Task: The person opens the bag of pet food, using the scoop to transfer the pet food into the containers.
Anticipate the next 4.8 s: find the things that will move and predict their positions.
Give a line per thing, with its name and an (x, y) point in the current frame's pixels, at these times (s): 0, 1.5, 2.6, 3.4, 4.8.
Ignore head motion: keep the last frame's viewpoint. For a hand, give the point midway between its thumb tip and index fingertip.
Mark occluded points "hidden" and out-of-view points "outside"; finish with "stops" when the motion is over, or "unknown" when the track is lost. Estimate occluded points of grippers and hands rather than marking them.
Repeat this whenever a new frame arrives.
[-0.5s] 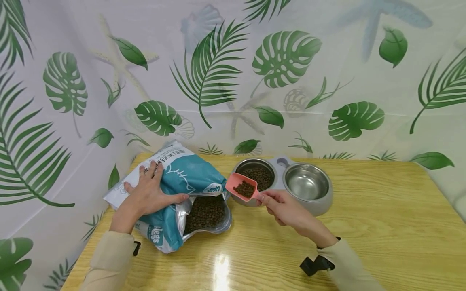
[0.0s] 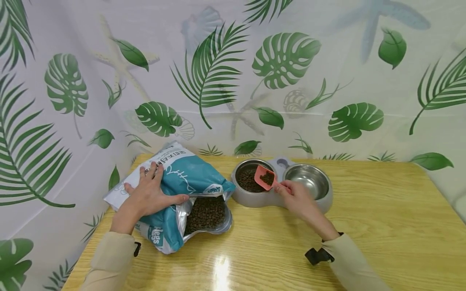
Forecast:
pink plastic scoop: (266, 179) (270, 171) (218, 230) (219, 216) (218, 205)
right hand: (278, 186) (281, 181) (244, 227) (237, 216) (243, 211)

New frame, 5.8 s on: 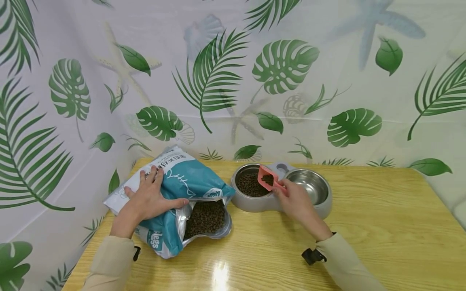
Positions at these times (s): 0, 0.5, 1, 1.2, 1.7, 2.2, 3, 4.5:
pink plastic scoop: (269, 179) (261, 178) (266, 175) (265, 176) (236, 221) (230, 224) (222, 222) (233, 200)
right hand: (278, 186) (272, 187) (277, 184) (275, 185) (255, 220) (245, 228) (238, 222) (253, 205)

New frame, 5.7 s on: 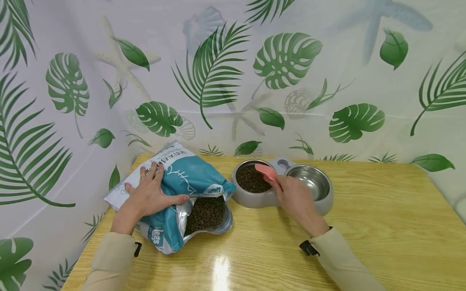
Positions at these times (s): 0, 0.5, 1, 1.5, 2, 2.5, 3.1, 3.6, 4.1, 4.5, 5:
pink plastic scoop: (267, 173) (256, 183) (216, 226) (210, 224) (217, 218) (215, 216) (221, 216) (219, 207) (253, 180) (269, 174) (266, 171)
right hand: (279, 183) (271, 192) (245, 221) (236, 220) (235, 218) (234, 217) (241, 217) (246, 213) (269, 186) (279, 183) (278, 181)

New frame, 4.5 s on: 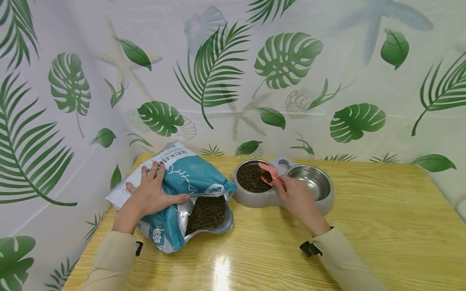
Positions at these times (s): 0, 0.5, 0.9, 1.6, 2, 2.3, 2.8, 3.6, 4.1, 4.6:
pink plastic scoop: (269, 174) (266, 171) (266, 172) (233, 216) (230, 221) (229, 220) (220, 218) (221, 216) (233, 202) (303, 181)
right hand: (279, 182) (279, 181) (278, 180) (255, 217) (248, 220) (248, 218) (239, 219) (244, 219) (260, 207) (314, 187)

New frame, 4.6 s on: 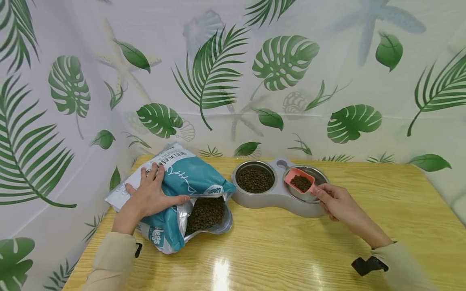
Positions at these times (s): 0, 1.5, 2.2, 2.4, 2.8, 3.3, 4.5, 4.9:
pink plastic scoop: (301, 181) (318, 181) (249, 218) (235, 223) (227, 223) (220, 219) (219, 210) (241, 193)
right hand: (312, 188) (324, 190) (271, 222) (258, 225) (246, 222) (237, 220) (244, 216) (263, 201)

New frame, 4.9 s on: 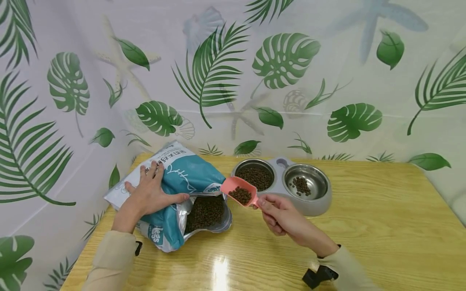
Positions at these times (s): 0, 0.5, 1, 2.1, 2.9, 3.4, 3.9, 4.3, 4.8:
pink plastic scoop: (241, 192) (301, 178) (317, 182) (290, 183) (224, 224) (216, 220) (212, 216) (218, 213) (217, 208)
right hand: (263, 199) (311, 183) (322, 185) (304, 192) (246, 224) (231, 221) (231, 222) (239, 220) (241, 214)

